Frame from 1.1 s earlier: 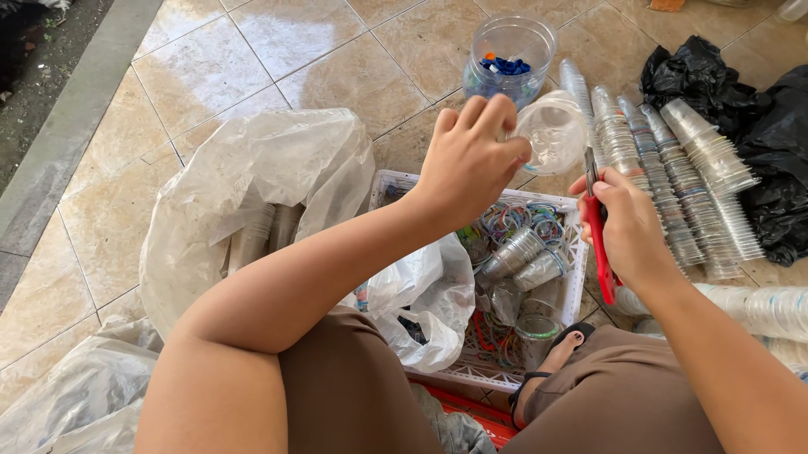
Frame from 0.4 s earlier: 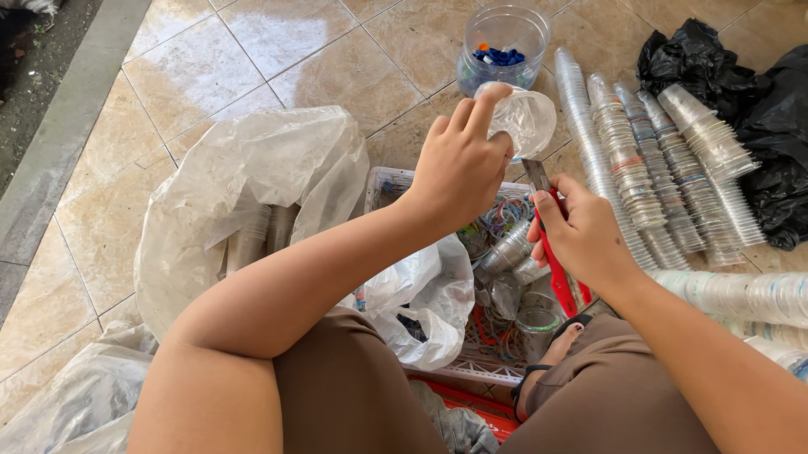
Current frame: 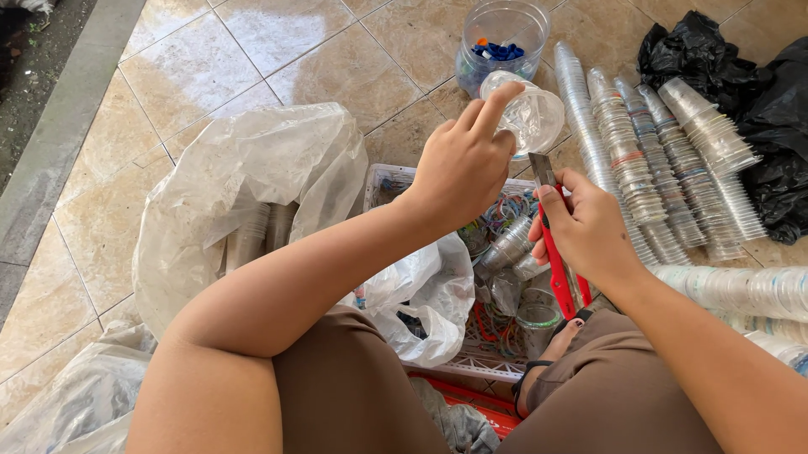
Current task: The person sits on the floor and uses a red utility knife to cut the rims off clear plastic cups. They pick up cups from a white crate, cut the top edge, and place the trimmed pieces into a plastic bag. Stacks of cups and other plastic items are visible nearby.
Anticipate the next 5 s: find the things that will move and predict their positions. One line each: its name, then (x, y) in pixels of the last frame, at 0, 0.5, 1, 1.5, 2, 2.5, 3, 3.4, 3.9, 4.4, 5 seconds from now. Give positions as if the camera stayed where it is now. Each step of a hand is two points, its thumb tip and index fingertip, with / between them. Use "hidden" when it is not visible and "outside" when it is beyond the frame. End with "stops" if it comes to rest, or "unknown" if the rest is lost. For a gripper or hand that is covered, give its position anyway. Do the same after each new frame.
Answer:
clear plastic cup: (528, 115) (533, 117) (535, 114) (534, 115) (535, 114) (537, 113) (542, 109) (538, 117) (546, 113) (551, 107) (554, 118)
red utility knife: (558, 240) (550, 250) (556, 244) (561, 249) (557, 248) (559, 249) (559, 243) (557, 246) (555, 246) (556, 242) (540, 248)
left hand: (503, 154)/(495, 149) (503, 164)/(496, 157) (501, 159)/(496, 153) (504, 156)/(497, 151) (509, 155)/(499, 151) (506, 154)/(500, 151) (502, 155)/(502, 148) (504, 166)/(505, 154) (516, 156)/(514, 147) (529, 151)/(520, 153) (505, 152)/(504, 160)

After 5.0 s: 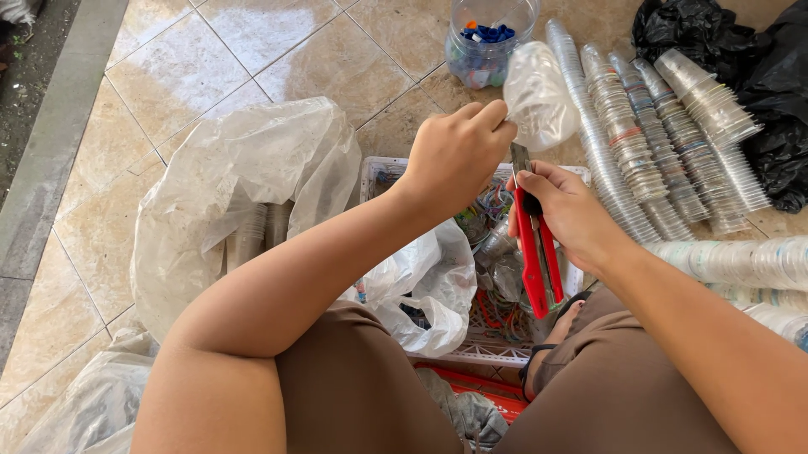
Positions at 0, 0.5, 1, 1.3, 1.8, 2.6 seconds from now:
clear plastic cup: (539, 97) (523, 97) (545, 96) (523, 101) (531, 103) (542, 114)
left hand: (492, 136)/(491, 144) (503, 134)/(495, 141) (509, 135)/(500, 138) (511, 134)/(503, 148) (516, 135)/(511, 138) (519, 151)/(518, 149)

